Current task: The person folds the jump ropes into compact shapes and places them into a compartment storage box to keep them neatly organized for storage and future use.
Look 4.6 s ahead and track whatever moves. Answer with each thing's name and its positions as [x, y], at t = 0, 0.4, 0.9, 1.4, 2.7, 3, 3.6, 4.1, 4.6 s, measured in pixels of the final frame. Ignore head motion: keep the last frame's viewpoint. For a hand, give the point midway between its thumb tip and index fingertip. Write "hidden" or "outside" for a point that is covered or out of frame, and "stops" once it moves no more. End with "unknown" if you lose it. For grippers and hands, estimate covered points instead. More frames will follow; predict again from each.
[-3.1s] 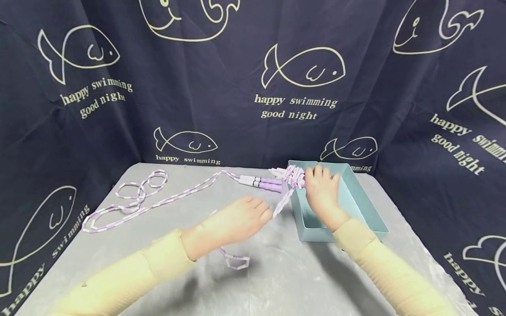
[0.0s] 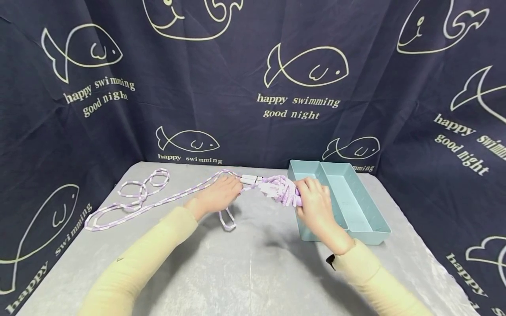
purple and white jump rope: [281, 190] [286, 179] [286, 171] [279, 177] [268, 217] [267, 225] [273, 228] [283, 217] [289, 207]
left hand: [243, 193] [252, 203] [262, 212] [265, 219] [271, 188] [265, 191] [258, 184] [248, 180] [253, 190]
right hand: [302, 192] [304, 186] [306, 179] [306, 177] [286, 204] [283, 208] [282, 210] [288, 206] [293, 203]

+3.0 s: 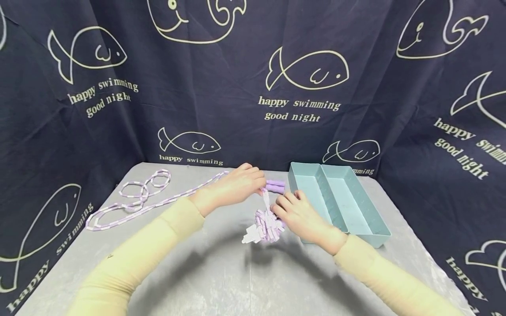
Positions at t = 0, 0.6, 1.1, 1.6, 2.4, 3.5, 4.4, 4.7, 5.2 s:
purple and white jump rope: [267, 226] [273, 230] [284, 219] [289, 209] [293, 176] [278, 185] [279, 186] [278, 181] [276, 182]
left hand: [266, 193] [259, 186] [249, 181] [254, 192] [263, 207] [275, 200] [278, 196] stops
right hand: [283, 209] [282, 211] [289, 207] [294, 204] [299, 185] [297, 199] [300, 197] [300, 193] [295, 194]

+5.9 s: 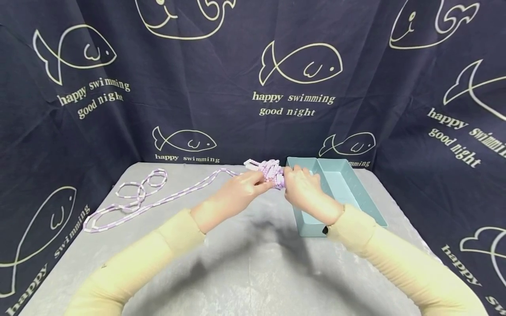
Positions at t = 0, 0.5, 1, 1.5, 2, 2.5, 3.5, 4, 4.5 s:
purple and white jump rope: [272, 173] [275, 175] [275, 183] [273, 187] [273, 182] [274, 177] [277, 185] [273, 175] [273, 172]
left hand: [271, 185] [271, 183] [272, 190] [272, 197] [277, 192] [278, 190] [276, 190] [272, 185] [271, 181]
right hand: [294, 185] [295, 188] [294, 195] [294, 198] [294, 193] [297, 190] [296, 199] [296, 191] [296, 186]

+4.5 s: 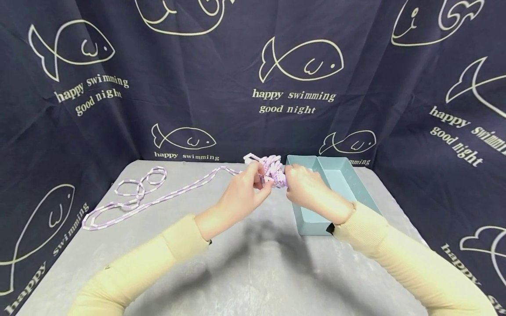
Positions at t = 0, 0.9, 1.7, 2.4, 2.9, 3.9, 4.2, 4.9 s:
purple and white jump rope: [273, 170] [275, 168] [274, 182] [274, 181] [276, 173] [321, 166] [333, 169] [343, 176]
left hand: [271, 180] [269, 176] [273, 187] [273, 192] [277, 188] [266, 170] [266, 171] [261, 177]
right hand: [296, 185] [297, 183] [296, 195] [293, 190] [299, 174] [340, 175] [348, 179] [357, 188]

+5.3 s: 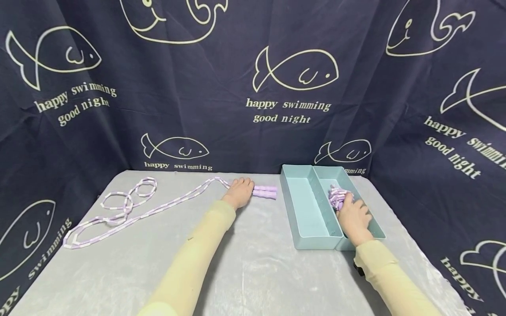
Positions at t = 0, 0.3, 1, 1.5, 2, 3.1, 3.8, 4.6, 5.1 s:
purple and white jump rope: [338, 197] [337, 199] [338, 202] [351, 214] stops
purple and white jump rope: [164, 206] [164, 208] [163, 207] [173, 206] [179, 218] [184, 239] [186, 235] [257, 199] [258, 200]
left hand: [254, 188] [253, 189] [253, 184] [253, 175] [254, 176] [264, 194] [256, 199] [254, 193] [257, 197]
right hand: [350, 203] [348, 203] [350, 202] [329, 182] [289, 183] [279, 191] [285, 190] [290, 182] [287, 185]

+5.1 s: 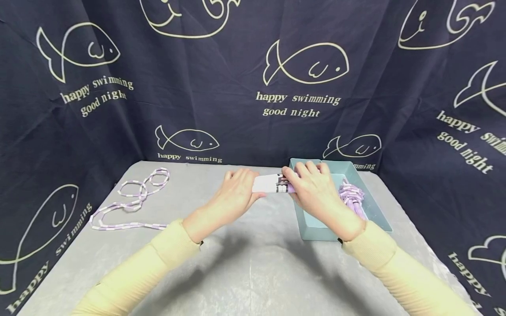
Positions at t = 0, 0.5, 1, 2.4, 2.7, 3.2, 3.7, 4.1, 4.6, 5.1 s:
purple and white jump rope: [267, 183] [266, 184] [254, 184] [253, 208] [254, 188] [259, 186] [258, 191] [261, 190] [265, 187] [269, 179]
left hand: [265, 187] [263, 188] [237, 198] [240, 203] [250, 187] [260, 163] [263, 151] [263, 153] [253, 165] [236, 180]
right hand: [295, 176] [300, 174] [317, 163] [316, 161] [305, 165] [288, 171] [282, 178] [288, 177] [296, 174] [303, 172]

